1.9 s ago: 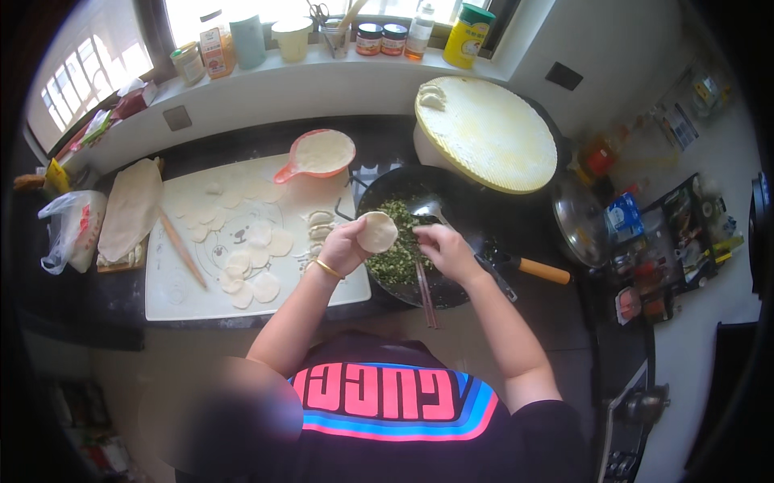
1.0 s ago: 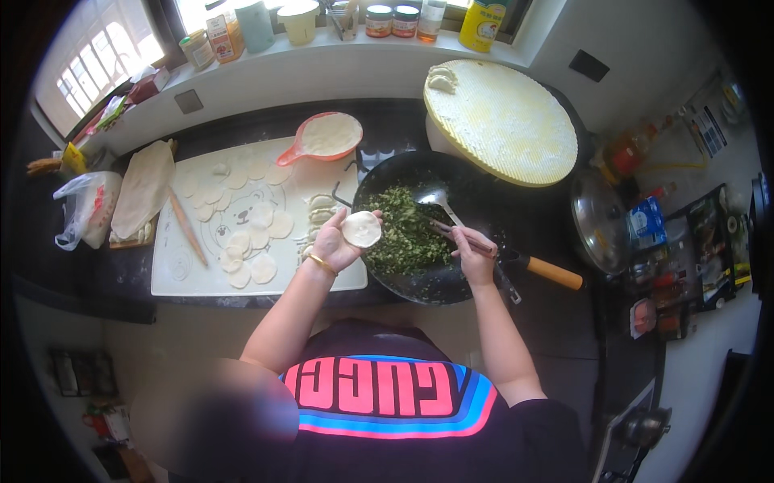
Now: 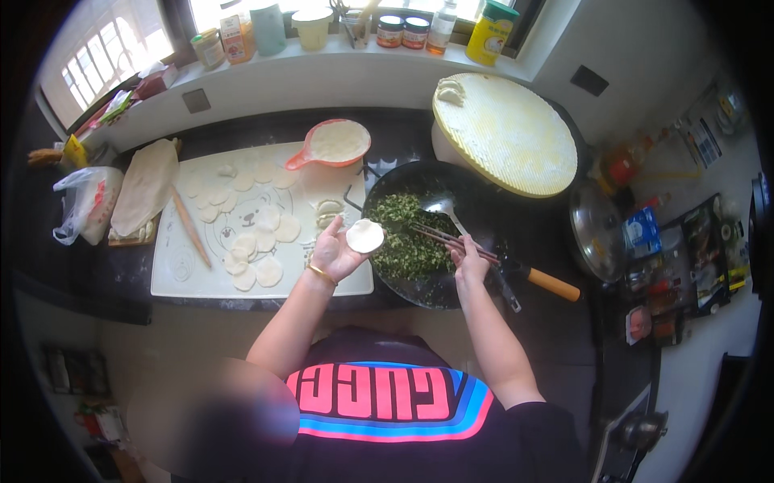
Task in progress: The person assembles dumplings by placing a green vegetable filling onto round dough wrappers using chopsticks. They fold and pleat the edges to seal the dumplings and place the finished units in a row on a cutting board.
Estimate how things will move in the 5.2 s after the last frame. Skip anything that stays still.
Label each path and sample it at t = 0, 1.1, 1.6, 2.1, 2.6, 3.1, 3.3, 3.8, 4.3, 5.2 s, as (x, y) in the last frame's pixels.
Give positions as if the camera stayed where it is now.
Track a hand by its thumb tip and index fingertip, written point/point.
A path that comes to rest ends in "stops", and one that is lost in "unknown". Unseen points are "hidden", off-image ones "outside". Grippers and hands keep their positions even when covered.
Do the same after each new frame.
pair of brown chopsticks: (457, 244) (479, 241) (490, 225) (481, 237) (471, 257) (463, 255) (475, 255) (482, 257) (469, 252) (471, 248)
round dough dumpling wrapper: (364, 237) (404, 228) (400, 232) (398, 239) (373, 233) (370, 236) (383, 240) (401, 237) (399, 243) (403, 246)
left hand: (336, 215)/(372, 220) (377, 204)/(412, 208) (373, 207)/(405, 211) (373, 211)/(406, 220) (348, 208)/(381, 215) (341, 210)/(375, 218) (356, 210)/(387, 219) (377, 206)/(407, 215) (379, 209)/(409, 220) (381, 210)/(411, 226)
right hand: (467, 235)/(463, 236) (497, 234)/(491, 233) (499, 211)/(492, 212) (504, 226)/(498, 227) (475, 244)/(470, 246) (483, 248)/(474, 249) (497, 249)/(488, 250) (504, 255)/(498, 253) (498, 247)/(488, 248) (507, 241)/(496, 245)

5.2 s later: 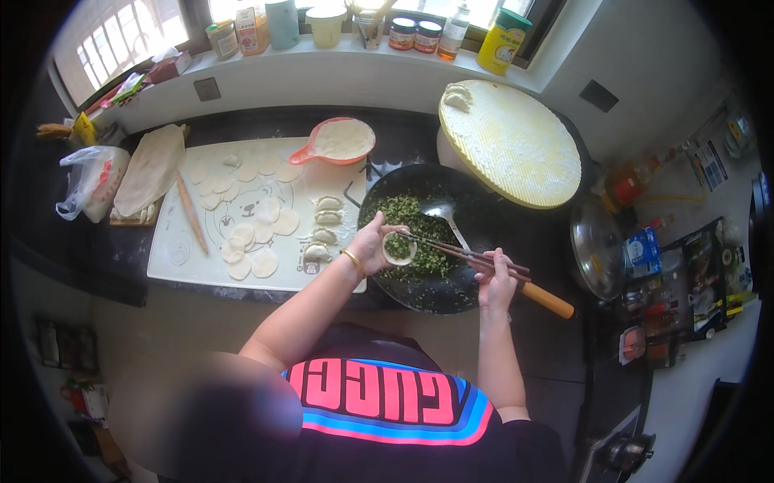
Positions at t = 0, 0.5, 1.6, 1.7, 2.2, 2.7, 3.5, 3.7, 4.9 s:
pair of brown chopsticks: (467, 255) (468, 253) (461, 245) (459, 244) (465, 246) (428, 297) stops
round dough dumpling wrapper: (399, 248) (397, 247) (394, 247) (393, 247) (385, 246) (387, 240) (398, 245) (403, 241) (419, 229)
left hand: (379, 210)/(408, 228) (376, 211)/(407, 227) (372, 209)/(406, 229) (372, 210)/(405, 229) (367, 211)/(397, 233) (365, 206)/(398, 224) (384, 211)/(415, 229) (409, 255)/(419, 228) (408, 229)/(415, 220)
right hand: (503, 251)/(492, 253) (501, 245)/(490, 249) (491, 232)/(481, 238) (490, 231)/(480, 238) (499, 235)/(488, 242) (436, 281)/(428, 270) (409, 258)/(416, 255) (418, 242)/(423, 238) (442, 240)/(444, 224)

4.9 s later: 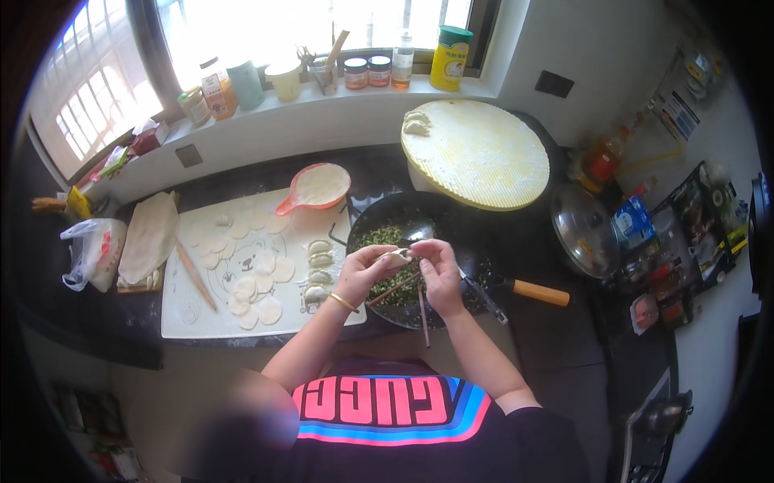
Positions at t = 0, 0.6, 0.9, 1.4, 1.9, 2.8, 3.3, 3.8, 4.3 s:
right hand: (422, 260)/(421, 245) (415, 261)/(416, 256) (417, 263)/(416, 254) (416, 261)/(416, 256) (412, 257)/(414, 255) (408, 260)/(410, 256) (412, 255)/(412, 250) (404, 257)/(405, 246) (403, 257)/(402, 251)

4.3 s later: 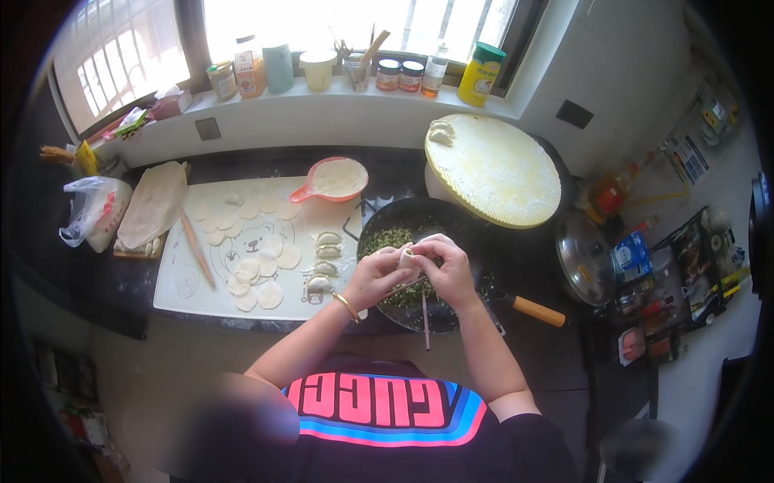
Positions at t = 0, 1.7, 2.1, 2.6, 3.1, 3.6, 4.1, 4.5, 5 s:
round dough dumpling wrapper: (409, 258) (406, 226) (411, 230) (413, 235) (414, 236) (414, 240) stops
left hand: (408, 273)/(414, 259) (405, 234)/(403, 193) (409, 234)/(409, 194) (409, 240)/(411, 202) (411, 244)/(413, 210) (407, 246)/(409, 212) (406, 247)/(409, 214) (410, 250)/(411, 215) (409, 252)/(413, 217)
right hand: (418, 258)/(418, 252) (408, 218)/(409, 213) (410, 217)/(414, 213) (410, 219)/(414, 216) (412, 224)/(415, 221) (409, 230)/(412, 225) (409, 234)/(412, 228) stops

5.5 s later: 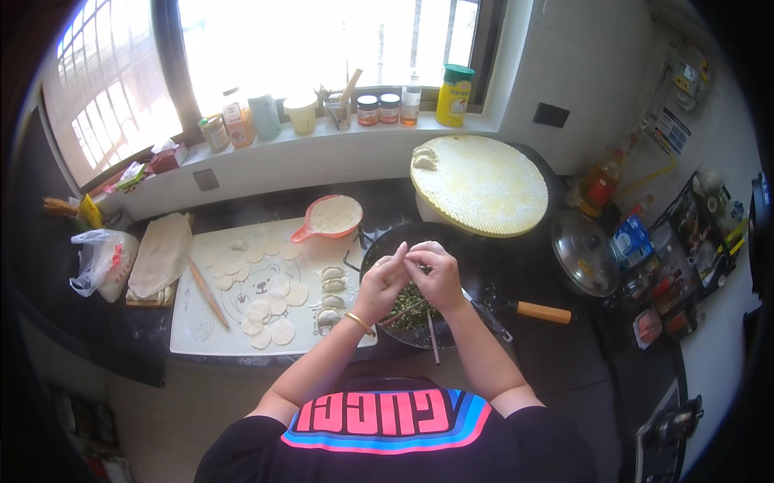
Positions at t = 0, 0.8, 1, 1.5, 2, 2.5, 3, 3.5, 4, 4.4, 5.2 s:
pair of brown chopsticks: (432, 332) (432, 332) (432, 332) (432, 332) (432, 332) (432, 332) (432, 332) (432, 332) (414, 336) (473, 304) (450, 284)
round dough dumpling wrapper: (408, 268) (399, 276) (398, 277) (372, 282) (310, 271) (333, 260) stops
round dough dumpling wrapper: (295, 293) (295, 293) (295, 293) (295, 293) (295, 293) (295, 293) (295, 293) (295, 293) (289, 286) (317, 301) (349, 312)
left hand: (407, 277)/(407, 244) (370, 248)/(409, 248) (366, 245)/(410, 252) (381, 281)/(384, 274) (318, 272)/(316, 263) (334, 271)/(340, 264) (322, 279)/(318, 265) (308, 296)/(307, 289) (290, 283)/(289, 281) (301, 301)/(315, 292) (327, 300)/(355, 301)
right hand: (408, 261)/(410, 257) (411, 256)/(414, 256) (415, 256)/(415, 256) (417, 272)/(414, 269) (410, 294)/(408, 291) (424, 318)/(424, 316) (421, 315)/(420, 311) (445, 308)/(442, 301) (416, 327)/(413, 320) (469, 294)/(464, 295) (449, 279)/(449, 277)

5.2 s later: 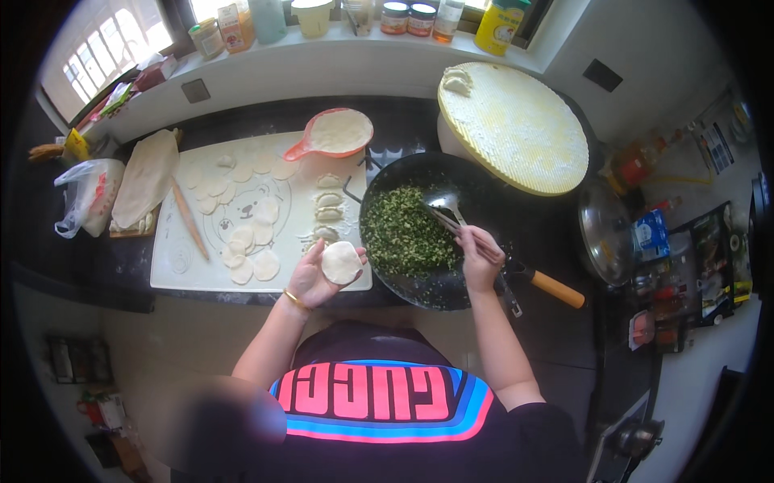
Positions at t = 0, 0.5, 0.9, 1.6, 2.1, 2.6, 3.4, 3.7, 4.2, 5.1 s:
pair of brown chopsticks: (463, 232) (481, 248) (455, 243) (442, 234) (472, 247) (483, 243) (480, 230) (476, 228) (470, 234) (485, 230)
round dough dumpling wrapper: (341, 262) (330, 267) (335, 268) (348, 239) (402, 220) (404, 224) (403, 236) (401, 238) (401, 240) (373, 228)
left hand: (318, 237)/(351, 240) (311, 239)/(343, 243) (313, 240)/(346, 243) (321, 209)/(359, 214) (375, 187)/(416, 192) (373, 191)/(413, 199) (376, 196)/(418, 215) (374, 197)/(416, 213) (374, 198)/(416, 217) (345, 196)/(382, 208)
right hand: (466, 230)/(467, 228) (485, 239)/(478, 239) (467, 235)/(464, 237) (469, 234)/(462, 238) (492, 253)/(488, 249) (507, 246)/(502, 243) (521, 217)/(511, 224) (518, 218)/(508, 224) (507, 219)/(498, 225) (507, 219)/(500, 225)

